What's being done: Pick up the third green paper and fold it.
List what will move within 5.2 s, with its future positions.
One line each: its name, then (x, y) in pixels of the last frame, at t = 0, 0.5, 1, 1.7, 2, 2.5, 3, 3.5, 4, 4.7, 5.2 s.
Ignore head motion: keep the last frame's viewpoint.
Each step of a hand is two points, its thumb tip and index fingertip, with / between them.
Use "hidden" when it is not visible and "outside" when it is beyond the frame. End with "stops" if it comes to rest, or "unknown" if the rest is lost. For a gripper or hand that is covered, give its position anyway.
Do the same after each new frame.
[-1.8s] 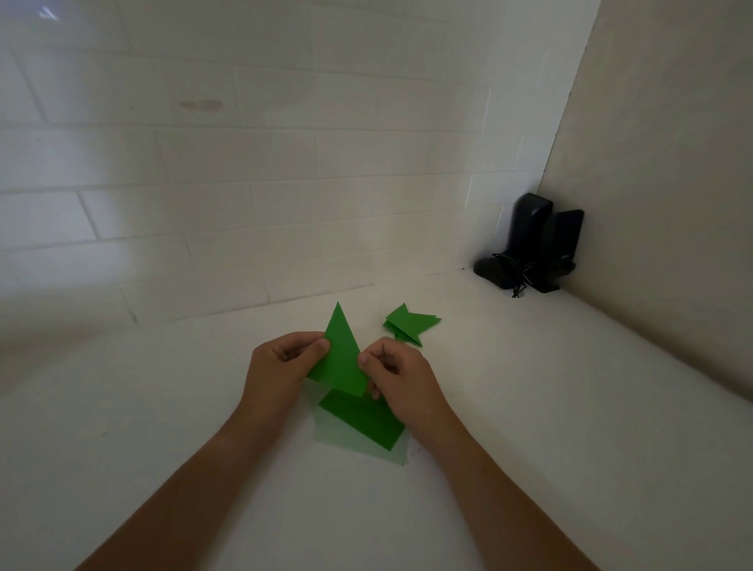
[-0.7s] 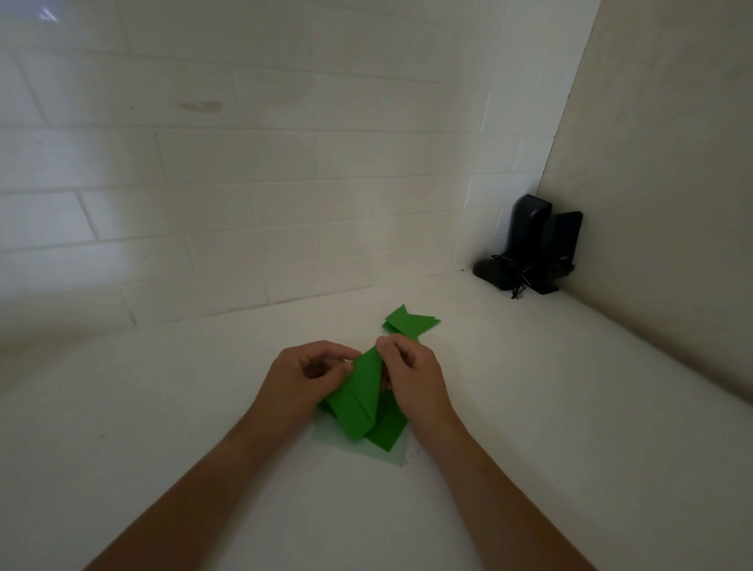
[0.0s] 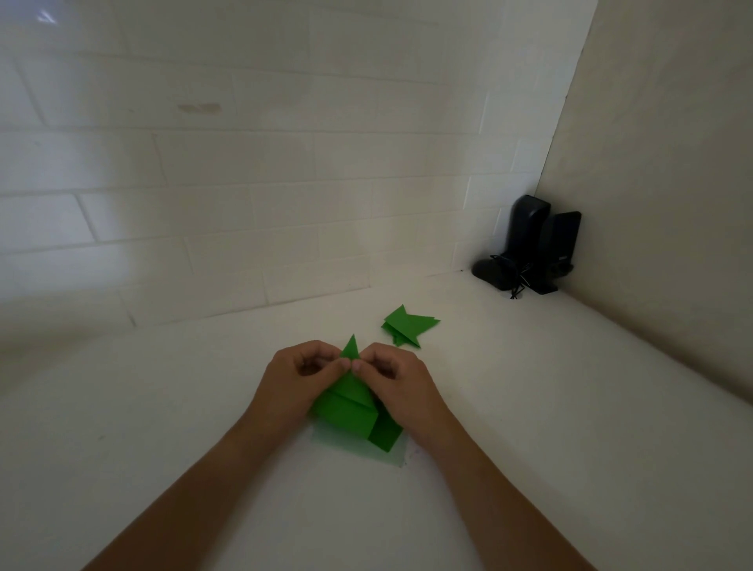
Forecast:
green origami paper: (349, 396) (352, 390) (357, 404) (354, 394) (347, 385) (348, 373) (356, 393) (356, 369) (348, 371) stops
left hand: (345, 362)/(347, 365) (328, 348)/(328, 361) (335, 352)/(339, 372) (348, 359)/(348, 368) (339, 353)/(327, 374) (329, 349)/(332, 353) (347, 368)/(346, 374) (340, 367)/(340, 374) (322, 351)/(326, 358) (324, 361)/(334, 349) (328, 338)/(335, 349)
right hand: (352, 363)/(353, 377) (356, 357)/(353, 367) (350, 363)/(349, 374) (357, 357)/(357, 372) (356, 355)/(354, 368) (368, 351)/(362, 351) (363, 354)/(364, 342) (363, 357)/(368, 342) (359, 363)/(362, 348) (367, 364)/(360, 343) (371, 367)/(354, 359)

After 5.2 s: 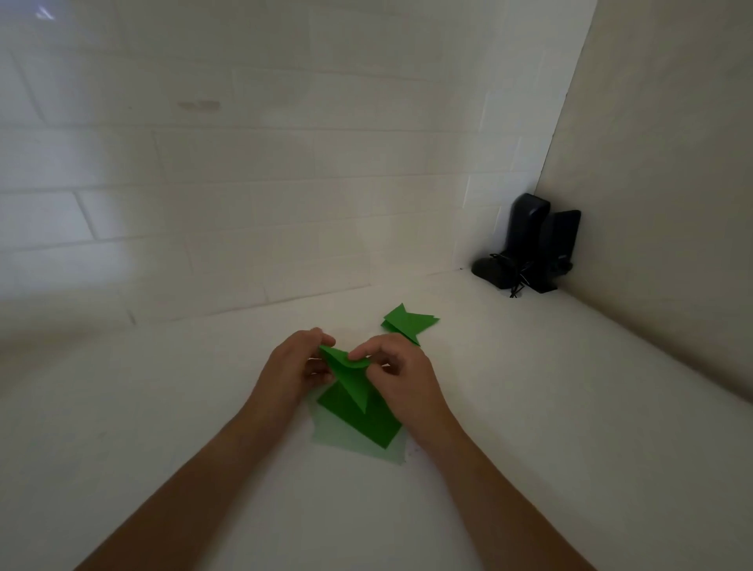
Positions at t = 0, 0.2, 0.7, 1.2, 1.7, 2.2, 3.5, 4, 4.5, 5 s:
green origami paper: (352, 372) (346, 374) (343, 376) (340, 379) (336, 383) (338, 389) (340, 374) (348, 389) (352, 390) (348, 381)
left hand: (327, 336)/(334, 347) (334, 357)/(329, 345) (335, 347)/(330, 348) (338, 350)/(334, 354) (339, 349)/(343, 359) (338, 347)/(346, 357) (339, 355)/(340, 351) (352, 369)/(353, 366) (354, 374)/(347, 359) (347, 364)/(338, 354)
right hand: (371, 365)/(353, 357) (376, 361)/(353, 353) (359, 353)/(352, 367) (348, 365)/(346, 369) (342, 376)/(342, 372) (346, 365)/(346, 374) (352, 357)/(352, 369) (360, 348)/(357, 357) (366, 345)/(365, 362) (359, 352)/(359, 360)

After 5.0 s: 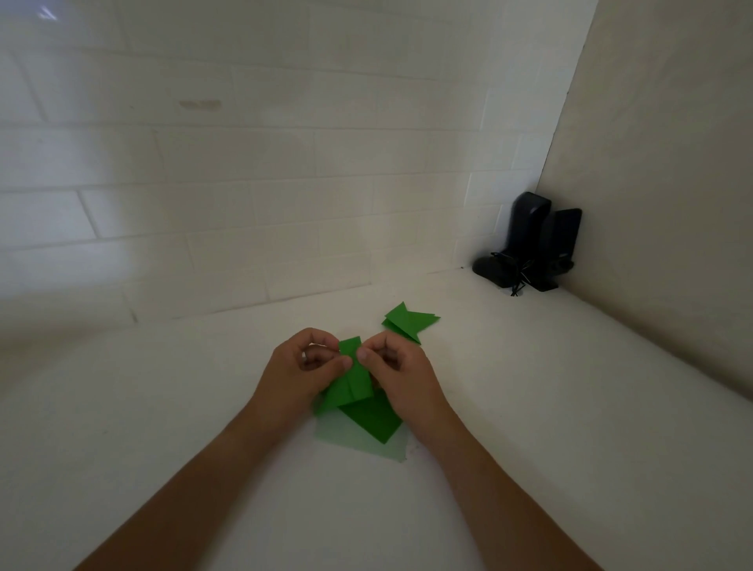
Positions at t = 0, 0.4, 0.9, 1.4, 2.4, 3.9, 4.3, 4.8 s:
green origami paper: (349, 379) (354, 372) (339, 379) (338, 369) (360, 382) (354, 390) stops
left hand: (348, 362)/(339, 352) (349, 359)/(349, 363) (348, 348)/(343, 366) (327, 340)/(329, 353) (344, 361)/(333, 358) stops

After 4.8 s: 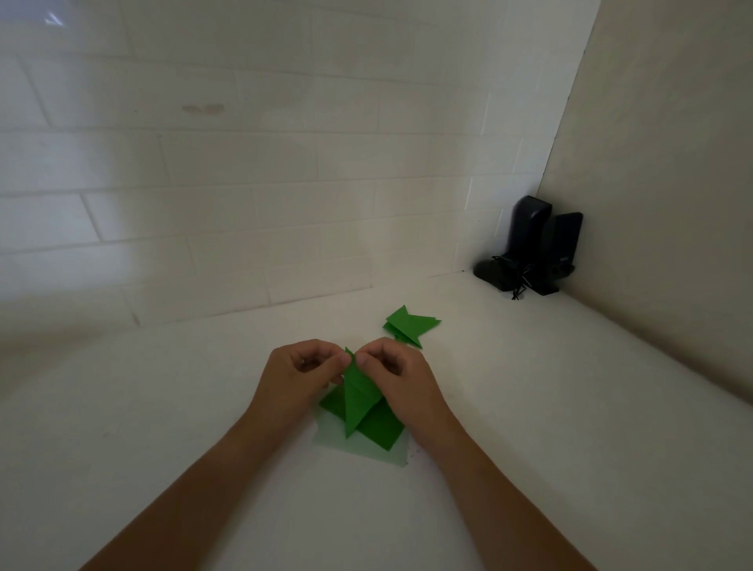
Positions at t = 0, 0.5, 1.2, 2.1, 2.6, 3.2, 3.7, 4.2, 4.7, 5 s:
green origami paper: (358, 393) (358, 393) (364, 379) (357, 372) (351, 372) (355, 363) (350, 367) (354, 373) (354, 387) (353, 390)
left hand: (343, 360)/(348, 363) (342, 352)/(346, 361) (343, 361)/(348, 360) (334, 351)/(341, 356) (328, 346)/(333, 346) (345, 370)/(348, 340) (332, 366)/(330, 357) (334, 375)/(343, 359) (342, 368)/(355, 358) (346, 372)/(341, 362)
right hand: (359, 355)/(356, 361) (357, 358)/(354, 368) (365, 354)/(363, 359) (369, 354)/(367, 349) (365, 359)/(359, 352) (353, 365)/(357, 347) (366, 361)/(361, 355) (365, 355)/(358, 351) stops

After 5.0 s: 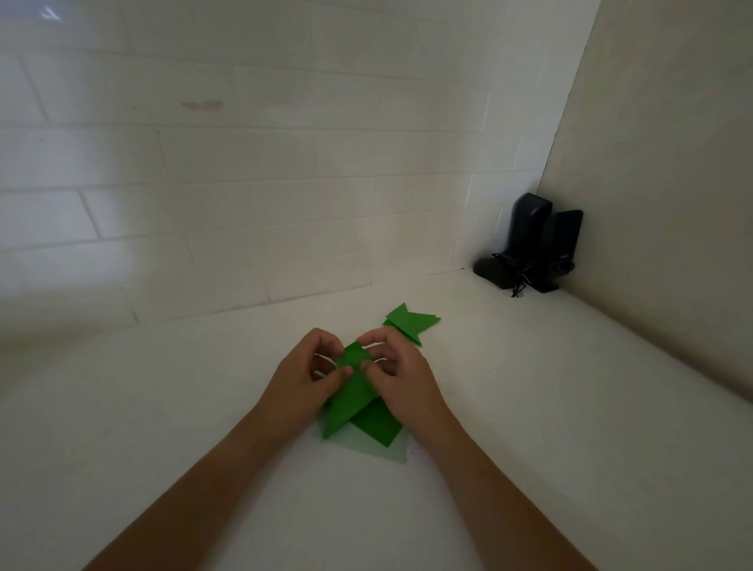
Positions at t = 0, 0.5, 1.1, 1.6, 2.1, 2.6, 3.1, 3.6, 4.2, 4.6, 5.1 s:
green origami paper: (353, 387) (346, 379) (356, 373) (356, 367) (350, 367) (349, 375) (352, 384) (361, 398) stops
left hand: (346, 369)/(341, 360) (326, 357)/(340, 340) (374, 396)/(358, 345) (348, 376)/(346, 344) (363, 388)/(350, 343) (333, 364)/(340, 337) (343, 362)/(351, 346) (346, 366)/(349, 366) (338, 367)/(345, 367) stops
right hand: (368, 363)/(360, 345) (355, 362)/(358, 342) (372, 352)/(372, 337) (371, 358)/(370, 341) (361, 360)/(370, 335) (369, 356)/(362, 339) (366, 349)/(363, 353) (357, 365)/(353, 360) (356, 362)/(358, 359) stops

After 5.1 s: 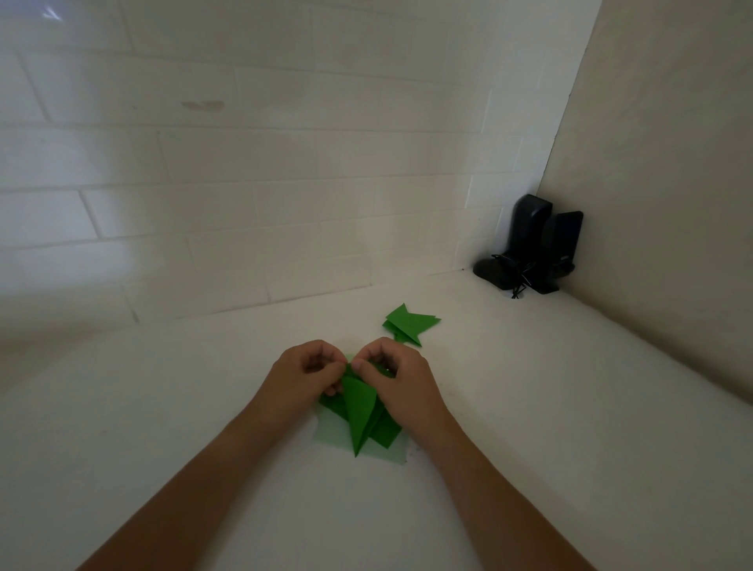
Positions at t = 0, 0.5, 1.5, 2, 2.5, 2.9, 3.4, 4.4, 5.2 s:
green origami paper: (361, 401) (362, 397) (363, 398) (367, 387) (364, 376) (365, 374) (368, 374) (356, 362) (358, 348)
left hand: (336, 368)/(343, 370) (330, 363)/(339, 364) (331, 363)/(343, 361) (338, 364)/(344, 359) (342, 357)/(348, 355) (342, 358)/(345, 362) (354, 373)/(353, 378) (348, 364)/(349, 348) (338, 356)/(342, 353)
right hand: (355, 360)/(357, 365) (360, 364)/(349, 362) (354, 367)/(352, 359) (366, 342)/(355, 351) (364, 351)/(360, 359) (365, 347)/(370, 365) (366, 347)/(371, 359) (357, 356)/(366, 358) (356, 355)/(363, 375)

